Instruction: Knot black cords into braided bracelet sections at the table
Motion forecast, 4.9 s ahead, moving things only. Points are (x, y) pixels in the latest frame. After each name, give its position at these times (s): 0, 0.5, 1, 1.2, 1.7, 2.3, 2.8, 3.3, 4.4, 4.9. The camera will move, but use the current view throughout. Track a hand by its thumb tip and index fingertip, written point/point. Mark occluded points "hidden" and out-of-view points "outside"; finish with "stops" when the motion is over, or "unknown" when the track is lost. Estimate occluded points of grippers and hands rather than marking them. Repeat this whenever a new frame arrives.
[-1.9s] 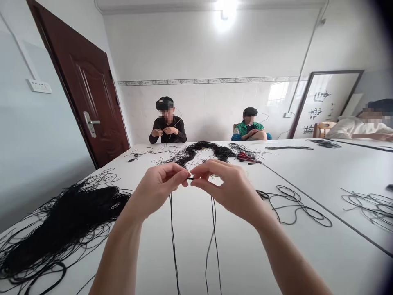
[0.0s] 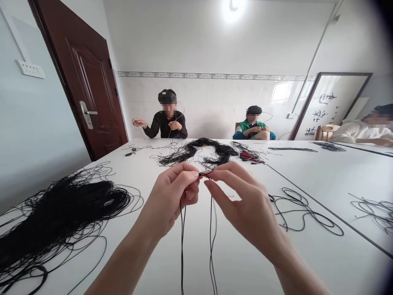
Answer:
black knotted bracelet cord: (202, 175) (200, 171) (212, 179) (212, 179) (211, 177) (209, 175) (216, 190) (210, 174) (209, 171) (188, 177)
left hand: (197, 174)/(193, 183) (194, 165)/(193, 176) (209, 177)/(211, 186) (210, 175)/(213, 184) (211, 178)/(210, 184) (206, 175)/(202, 183) (216, 190)/(209, 199) (207, 172)/(204, 180) (208, 170)/(206, 176) (189, 164)/(186, 170)
right hand: (210, 179)/(205, 176) (220, 183)/(212, 189) (223, 173)/(217, 179) (221, 173)/(217, 180) (219, 176)/(214, 181) (215, 181)/(218, 180) (215, 179)/(216, 182) (211, 174)/(206, 178) (214, 173)/(209, 174) unknown

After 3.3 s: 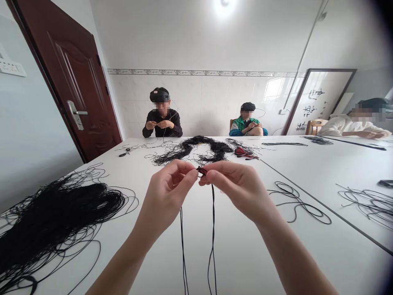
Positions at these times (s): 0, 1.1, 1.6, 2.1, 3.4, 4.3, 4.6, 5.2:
black knotted bracelet cord: (201, 172) (201, 169) (181, 176) (170, 167) (194, 166) (196, 169) (207, 181) (210, 186)
left hand: (198, 170)/(196, 178) (199, 169)/(198, 175) (181, 163)/(179, 169) (169, 158)/(168, 162) (190, 161)/(189, 167) (193, 164)/(192, 170) (206, 176)/(205, 182) (208, 185)/(207, 191)

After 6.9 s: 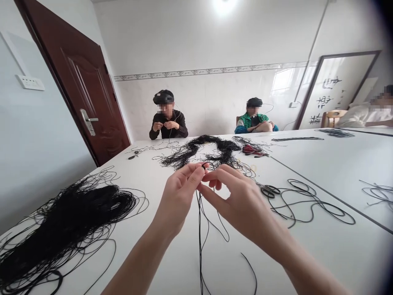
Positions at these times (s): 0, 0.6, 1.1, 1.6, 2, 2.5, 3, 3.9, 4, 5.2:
black knotted bracelet cord: (203, 169) (202, 169) (210, 172) (211, 173) (211, 174) (211, 175) (212, 177) (214, 178) (214, 178) (212, 174)
left hand: (204, 164)/(210, 171) (202, 164)/(213, 170) (207, 171)/(209, 178) (210, 172)/(213, 175) (211, 172)/(211, 179) (212, 174)/(210, 182) (213, 176)/(208, 188) (200, 165)/(214, 175) (201, 164)/(217, 175) (212, 175)/(217, 176)
right hand: (204, 183)/(207, 188) (206, 184)/(211, 196) (217, 172)/(213, 176) (217, 173)/(214, 178) (218, 173)/(216, 179) (218, 173)/(217, 179) (219, 172)/(219, 180) (217, 175)/(214, 180) (219, 176)/(217, 181) (207, 188)/(206, 193)

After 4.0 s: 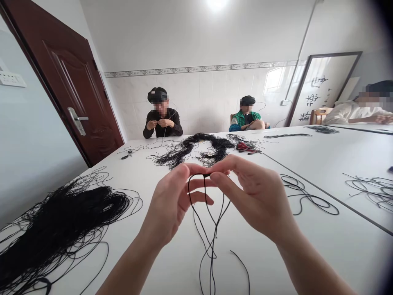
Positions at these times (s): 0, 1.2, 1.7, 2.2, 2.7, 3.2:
left hand: (191, 162)/(209, 173) (203, 173)/(207, 175) (203, 172)/(206, 180) (193, 179)/(204, 180) (201, 177)/(205, 182) (196, 173)/(198, 183)
right hand: (210, 174)/(209, 179) (199, 186)/(197, 191) (200, 188)/(199, 199) (210, 172)/(210, 175) (213, 172)/(213, 176) (235, 179)/(234, 189)

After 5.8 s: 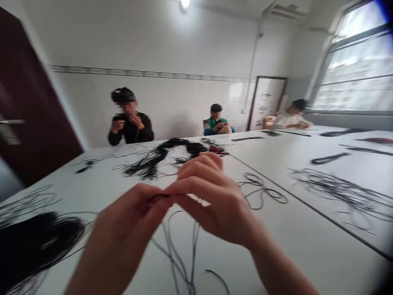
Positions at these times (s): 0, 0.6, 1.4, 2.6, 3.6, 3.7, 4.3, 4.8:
black knotted bracelet cord: (167, 196) (167, 202) (165, 196) (156, 186) (161, 188) (169, 189) (166, 193) (164, 196)
left hand: (167, 203)/(165, 206) (166, 201)/(167, 218) (163, 197)/(164, 209) (157, 186)/(160, 200) (153, 189)/(158, 195) (153, 194)/(162, 199) (159, 202)/(160, 196) (161, 194)/(163, 208)
right hand: (173, 193)/(168, 195) (175, 199)/(172, 204) (172, 194)/(170, 202) (162, 205)/(169, 224) (168, 203)/(166, 196) (171, 195)/(165, 187) (173, 192)/(167, 197) (173, 196)/(166, 200)

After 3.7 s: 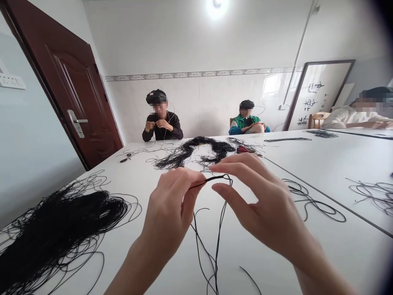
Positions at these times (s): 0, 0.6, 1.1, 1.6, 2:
black knotted bracelet cord: (213, 179) (212, 181) (211, 184) (211, 188) (212, 187)
left hand: (199, 181)/(207, 187) (205, 188)/(207, 183) (207, 182)/(210, 194) (203, 190)/(208, 199) (206, 189)/(210, 201)
right hand: (217, 184)/(211, 176) (219, 182)/(214, 185) (218, 185)/(214, 187) (221, 186)/(217, 193) (221, 186)/(221, 190)

